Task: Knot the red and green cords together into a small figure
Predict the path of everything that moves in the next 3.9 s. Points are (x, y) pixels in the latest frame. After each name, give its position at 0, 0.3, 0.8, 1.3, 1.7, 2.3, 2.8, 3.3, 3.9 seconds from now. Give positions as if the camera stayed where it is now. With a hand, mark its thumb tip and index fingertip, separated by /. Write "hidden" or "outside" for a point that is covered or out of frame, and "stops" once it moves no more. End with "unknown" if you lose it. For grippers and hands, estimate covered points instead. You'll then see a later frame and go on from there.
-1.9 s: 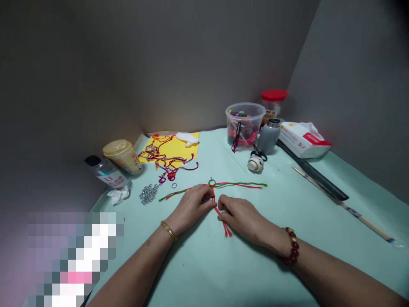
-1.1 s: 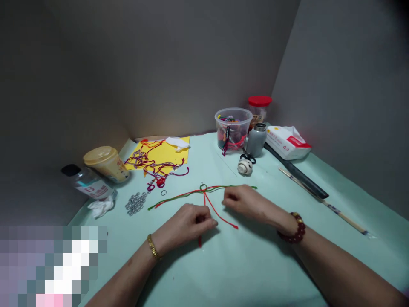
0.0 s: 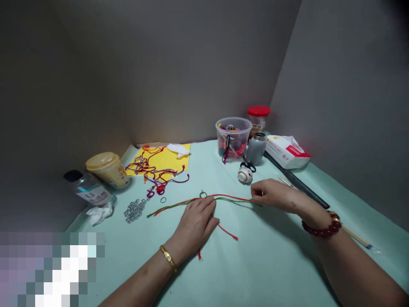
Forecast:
red and green cords on a metal ring: (206, 197) (206, 199) (204, 201) (207, 200) (207, 201) (207, 202) (207, 202) (210, 202) (206, 206)
left hand: (217, 220)/(219, 205) (217, 220)/(220, 206) (214, 220)/(215, 221) (212, 213)/(211, 222) (213, 216)/(211, 217) (212, 222)/(216, 220) (213, 220)/(214, 224) (206, 208)/(208, 205) (205, 207)/(203, 209)
right hand: (255, 197)/(257, 200) (248, 198)/(248, 200) (229, 210)/(221, 211) (226, 213)/(225, 219) (222, 223)/(221, 224) (218, 221)/(218, 216) (216, 222)/(216, 218) (230, 211)/(226, 214) (213, 207)/(208, 206)

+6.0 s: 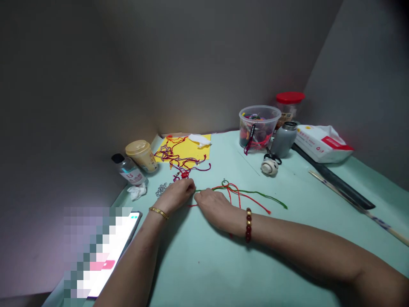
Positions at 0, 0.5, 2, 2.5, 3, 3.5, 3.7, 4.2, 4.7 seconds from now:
left hand: (191, 190)/(193, 194) (204, 191)/(207, 192) (225, 200)/(221, 207) (218, 205)/(218, 209) (211, 197)/(209, 201) (205, 187)/(207, 189) (210, 191)/(211, 191) (225, 213)/(228, 218) (229, 218)/(228, 222)
right hand: (206, 202)/(199, 203) (234, 209)/(231, 213) (230, 212)/(234, 214) (237, 210)/(239, 216) (253, 189)/(253, 191) (250, 181)/(250, 183) (250, 186)/(251, 189) (247, 212)/(245, 217) (232, 226)/(232, 229)

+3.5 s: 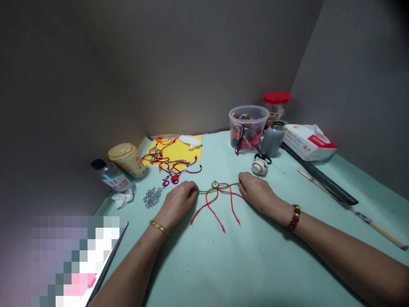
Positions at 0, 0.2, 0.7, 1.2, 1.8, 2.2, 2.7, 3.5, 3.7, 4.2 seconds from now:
left hand: (196, 191)/(198, 193) (201, 195)/(201, 195) (216, 218)/(219, 223) (220, 223)/(219, 227) (211, 197)/(211, 196) (210, 191)/(210, 194) (209, 188)/(211, 190) (217, 189)/(221, 188) (204, 184)/(209, 184) (189, 194)/(187, 198)
right hand: (241, 182)/(241, 185) (241, 188)/(242, 191) (238, 215)/(237, 220) (223, 231)/(224, 234) (231, 191)/(231, 193) (232, 189)/(225, 188) (229, 190)/(224, 192) (226, 183)/(225, 185) (226, 185)/(225, 186) (230, 186)/(230, 189)

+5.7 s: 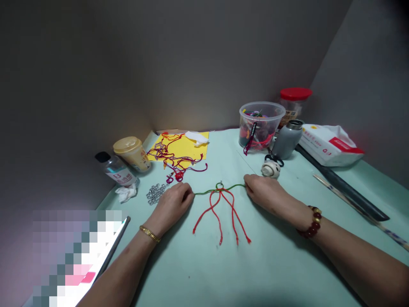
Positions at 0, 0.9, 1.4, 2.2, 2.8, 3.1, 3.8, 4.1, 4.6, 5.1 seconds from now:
red and green cords on a metal ring: (220, 192) (221, 192) (221, 192) (221, 191) (218, 202) (218, 203) (217, 202) (217, 200) (220, 192) (220, 192)
left hand: (192, 194)/(190, 198) (196, 194)/(199, 193) (197, 199)/(203, 201) (205, 199)/(206, 203) (209, 205)/(209, 208) (210, 208)/(208, 209) (208, 207)/(208, 211) (208, 208)/(208, 210) (208, 206)/(208, 210) (205, 198)/(206, 202)
right hand: (251, 187)/(250, 190) (246, 179)/(245, 184) (246, 179)/(245, 184) (237, 177)/(235, 183) (212, 194)/(211, 197) (211, 196)/(210, 199) (210, 192)/(210, 197) (212, 191)/(208, 196) (226, 169)/(222, 174) (235, 188)/(234, 193)

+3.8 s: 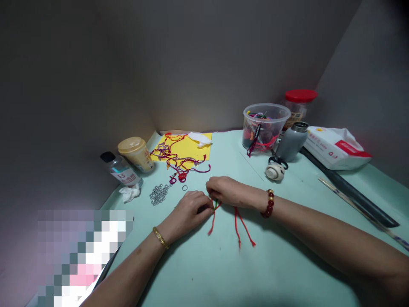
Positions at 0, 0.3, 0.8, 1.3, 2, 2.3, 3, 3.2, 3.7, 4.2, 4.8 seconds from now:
red and green cords on a metal ring: (220, 203) (220, 201) (224, 194) stops
left hand: (212, 208)/(212, 212) (212, 209)/(212, 212) (211, 208)/(212, 212) (208, 200)/(209, 203) (218, 218)/(218, 220) (220, 222)/(218, 228) (210, 203)/(213, 203) (212, 204)/(213, 206) (209, 200)/(212, 202) (211, 198)/(215, 195) (212, 193)/(215, 194)
right hand: (214, 194)/(213, 198) (215, 193)/(211, 197) (230, 170)/(226, 175) (239, 189)/(238, 195) (240, 222)/(238, 226) (241, 224)/(242, 229) (239, 207)/(234, 209) (240, 208)/(239, 214) (242, 208)/(241, 214) (242, 206)/(238, 210) (244, 208)/(236, 211)

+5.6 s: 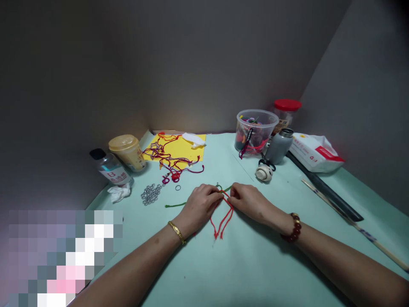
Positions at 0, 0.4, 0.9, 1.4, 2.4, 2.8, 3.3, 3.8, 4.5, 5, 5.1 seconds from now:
red and green cords on a metal ring: (223, 194) (224, 193) (222, 193) (219, 194) (220, 194) (220, 194) (221, 192) (223, 191) (235, 193) (228, 190) (224, 189)
left hand: (221, 200)/(226, 198) (221, 201)/(226, 200) (220, 200)/(224, 197) (214, 194)/(216, 195) (210, 200)/(207, 197) (203, 194)/(202, 198) (213, 195)/(212, 197) (231, 208)/(234, 204) (234, 193)/(235, 196) (228, 191)/(227, 193) (228, 200)/(225, 204)
right hand: (233, 196)/(234, 200) (232, 194)/(234, 192) (241, 170)/(239, 173) (243, 189)/(245, 192) (245, 196)/(246, 197) (238, 190)/(240, 195) (250, 192)/(252, 198) (246, 193)/(248, 196) (253, 196)/(255, 201) (253, 201)/(254, 206) (252, 202)/(253, 209)

